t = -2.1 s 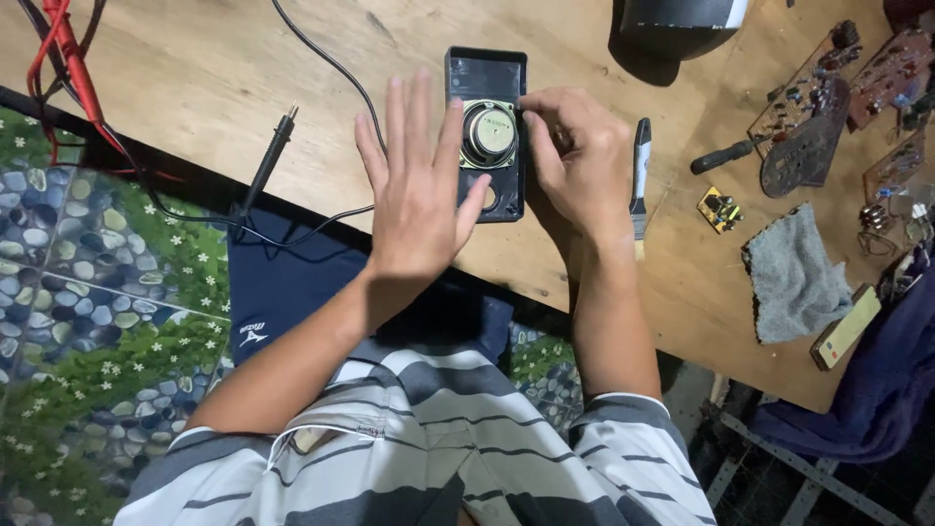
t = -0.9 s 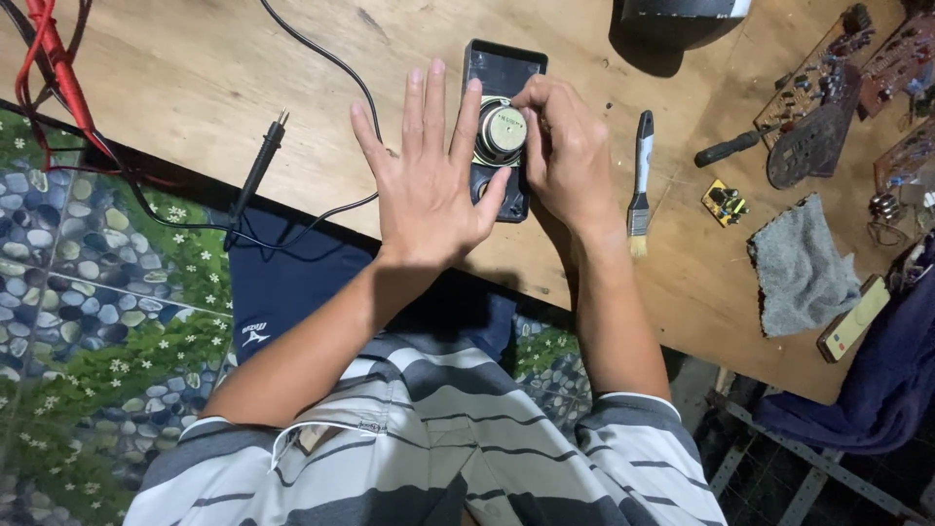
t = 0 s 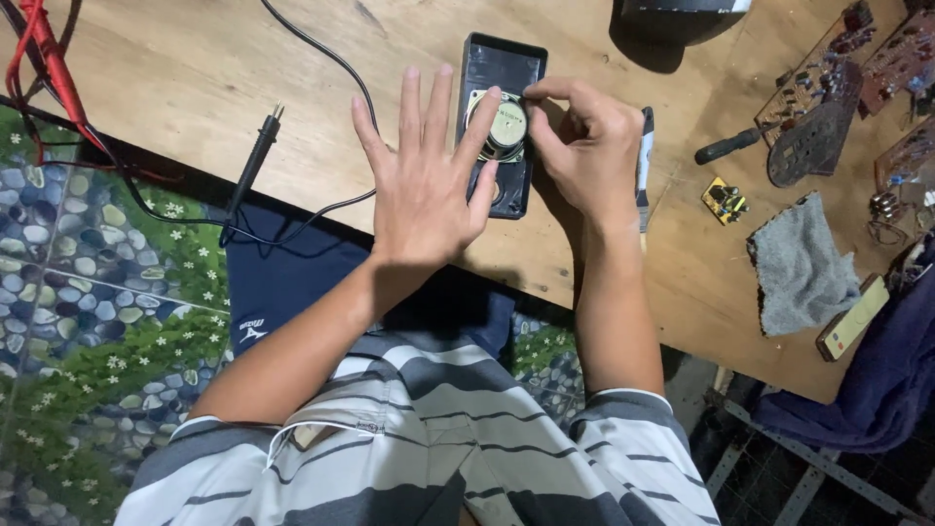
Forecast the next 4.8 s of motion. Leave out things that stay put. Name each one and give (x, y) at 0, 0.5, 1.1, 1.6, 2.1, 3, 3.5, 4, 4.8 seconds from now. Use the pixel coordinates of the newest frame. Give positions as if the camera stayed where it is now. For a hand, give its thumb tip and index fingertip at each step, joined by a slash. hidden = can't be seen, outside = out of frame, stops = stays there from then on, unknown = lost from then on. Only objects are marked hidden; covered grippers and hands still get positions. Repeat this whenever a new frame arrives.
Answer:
right hand: (537, 104)/(529, 98) (537, 102)/(527, 99) (541, 107)/(540, 104) (544, 107)/(554, 107) (543, 100)/(554, 102) (536, 107)/(532, 98) (553, 88)/(534, 88) (550, 93)/(537, 89) (543, 105)/(540, 100)

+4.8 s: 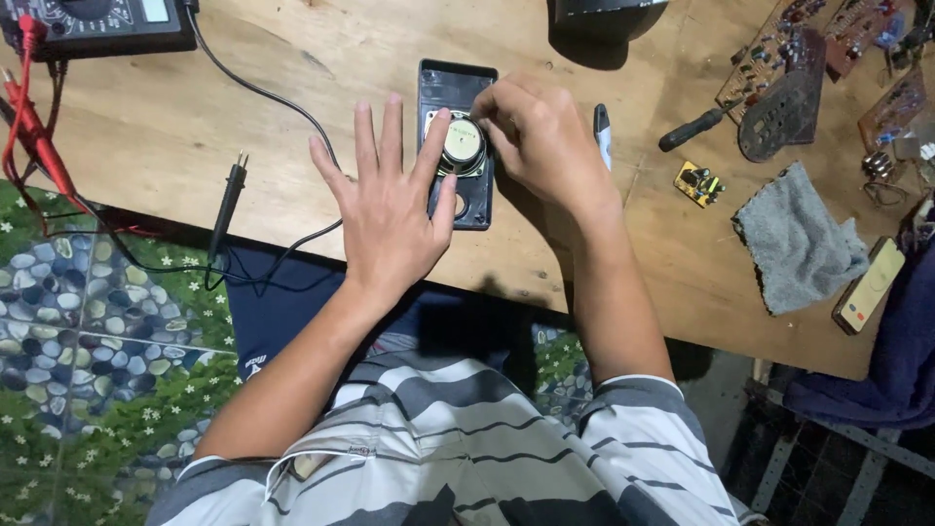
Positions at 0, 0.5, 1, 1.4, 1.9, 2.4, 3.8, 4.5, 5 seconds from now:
clear-handled tester screwdriver: hidden (566, 137) (575, 122) (584, 98) (538, 61) (558, 52) (544, 57) (548, 59) (550, 64)
small dark screw: hidden hidden hidden (525, 144) (480, 121) (488, 110) (484, 119) stops
right hand: (489, 120)/(483, 116) (558, 81)/(548, 74) (586, 90)/(589, 72) (576, 93)/(612, 32) (528, 61)/outside (552, 51)/outside (538, 57)/(583, 7) (541, 60)/(589, 8) (544, 62)/(591, 15)

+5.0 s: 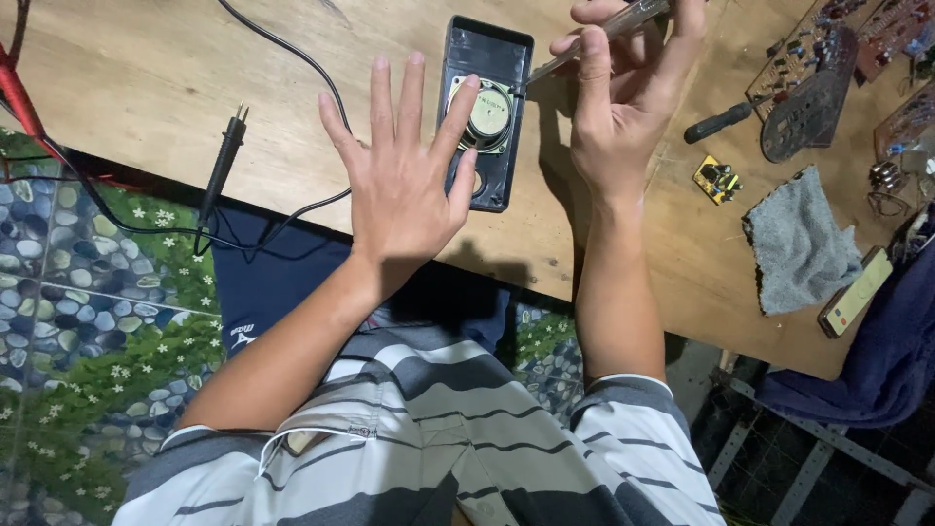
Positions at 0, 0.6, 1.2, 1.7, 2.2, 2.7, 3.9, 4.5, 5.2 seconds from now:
clear-handled tester screwdriver: (605, 32) (588, 68) (539, 88) (534, 81) (533, 76) (529, 74) (525, 92) (529, 82) (530, 91)
right hand: (596, 29)/outside (569, 70)/(559, 64) (533, 86)/(528, 82) (529, 90)/(527, 88) (523, 87)/(532, 86) (529, 83)/(526, 84) (531, 93)/(519, 87) (533, 86)/(525, 75) (531, 94)/(519, 85)

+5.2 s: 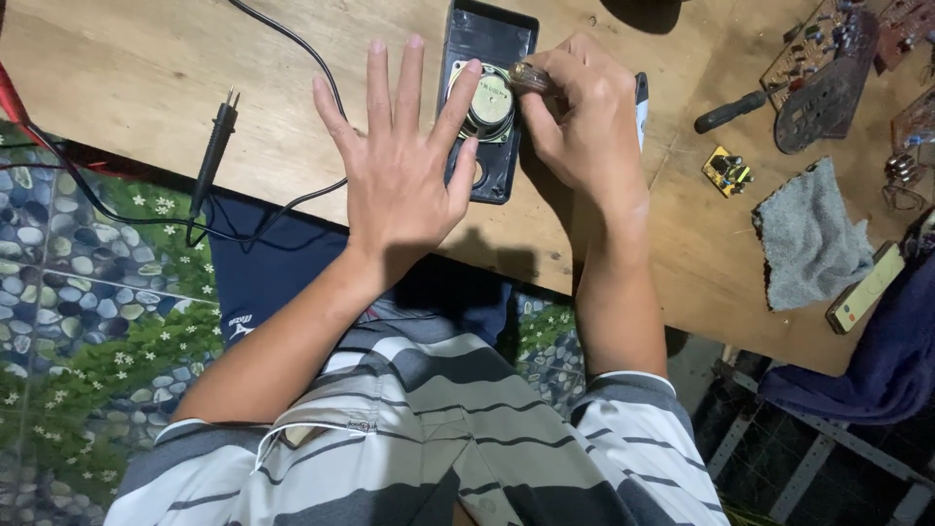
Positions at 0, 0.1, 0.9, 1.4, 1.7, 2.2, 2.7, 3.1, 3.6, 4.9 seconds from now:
black plastic casing with speaker driver: (485, 101) (484, 101) (485, 101) (486, 101) (486, 101) (486, 101) (486, 99) (490, 100) (483, 101) (469, 116)
clear-handled tester screwdriver: (533, 79) (534, 82) (543, 48) (549, 49) (543, 58) (524, 81) (540, 66) (552, 53) (558, 55) (554, 66)
left hand: (477, 137)/(478, 58) (475, 137)/(477, 59) (475, 137)/(475, 60) (477, 136)/(474, 61) (474, 136)/(477, 61) (475, 136)/(479, 59) (483, 141)/(479, 57) (514, 103)/(520, 70) (525, 77)/(517, 83) (511, 108)/(506, 82)
right hand: (535, 82)/(522, 72) (534, 82)/(522, 74) (515, 71)/(557, 84) (516, 70)/(543, 73) (529, 74)/(523, 71) (536, 86)/(528, 64) (539, 78)/(529, 73) (524, 68)/(558, 85) (522, 66)/(552, 71) (507, 76)/(548, 86)

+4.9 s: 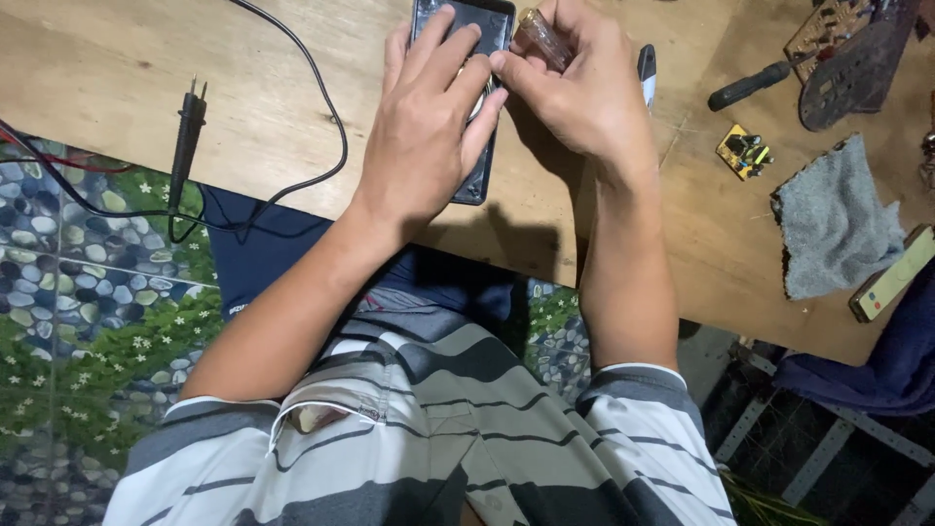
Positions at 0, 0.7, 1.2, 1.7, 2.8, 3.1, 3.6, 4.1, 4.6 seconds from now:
black plastic casing with speaker driver: (456, 99) (453, 100) (451, 104) (448, 105) (440, 109) stops
clear-handled tester screwdriver: (548, 41) (545, 44) (539, 48) (531, 57) (536, 53) (579, 43) (575, 31) (574, 25) (575, 21)
left hand: (500, 90)/(493, 61) (487, 76)/(485, 67) (488, 56)/(489, 67) (415, 16)/(428, 34) (415, 26)/(433, 11) (413, 29)/(431, 18) (412, 29)/outside (415, 27)/outside (418, 26)/outside
right hand: (497, 54)/(541, 64) (488, 59)/(538, 72) (498, 56)/(544, 78) (479, 65)/(526, 74) (491, 56)/(530, 70) outside/(585, 10) (518, 58)/(535, 31) (515, 42)/(519, 37) (526, 31)/(528, 31)

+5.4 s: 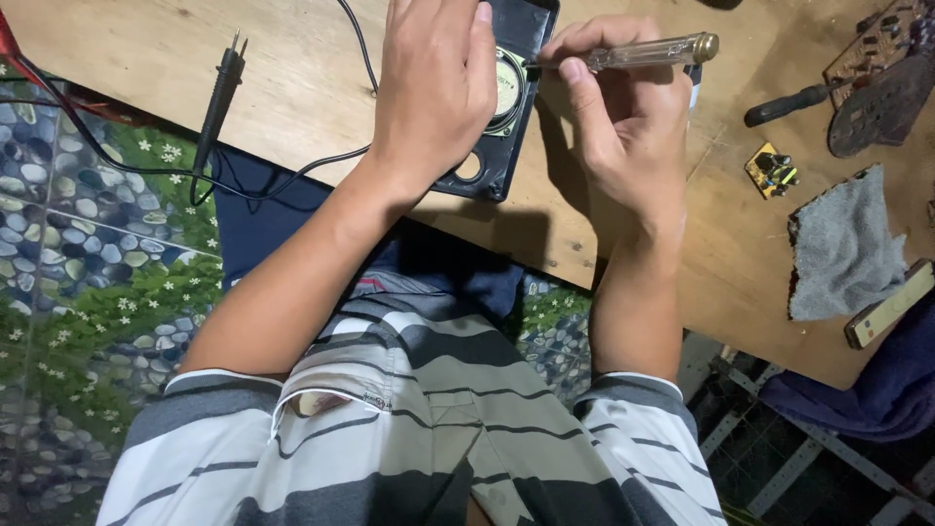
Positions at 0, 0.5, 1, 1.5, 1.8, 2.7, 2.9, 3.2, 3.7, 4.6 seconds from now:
clear-handled tester screwdriver: (628, 56) (629, 53) (627, 62) (627, 64) (639, 39) (638, 33) (642, 30) (639, 30) (631, 36) (635, 37)
left hand: (482, 7)/(492, 5) (479, 10)/(490, 18) (479, 8)/(489, 17) (479, 13)/(482, 30) (480, 11)/(484, 30) (487, 40)/(519, 56) (483, 55)/(507, 69) stops
right hand: (569, 58)/(568, 46) (566, 57)/(567, 45) (567, 64)/(564, 53) (569, 65)/(568, 54) (575, 49)/(572, 43) (567, 41)/(566, 45) (569, 42)/(571, 38) (570, 38)/(570, 38) (564, 46)/(565, 41) (570, 48)/(572, 44)

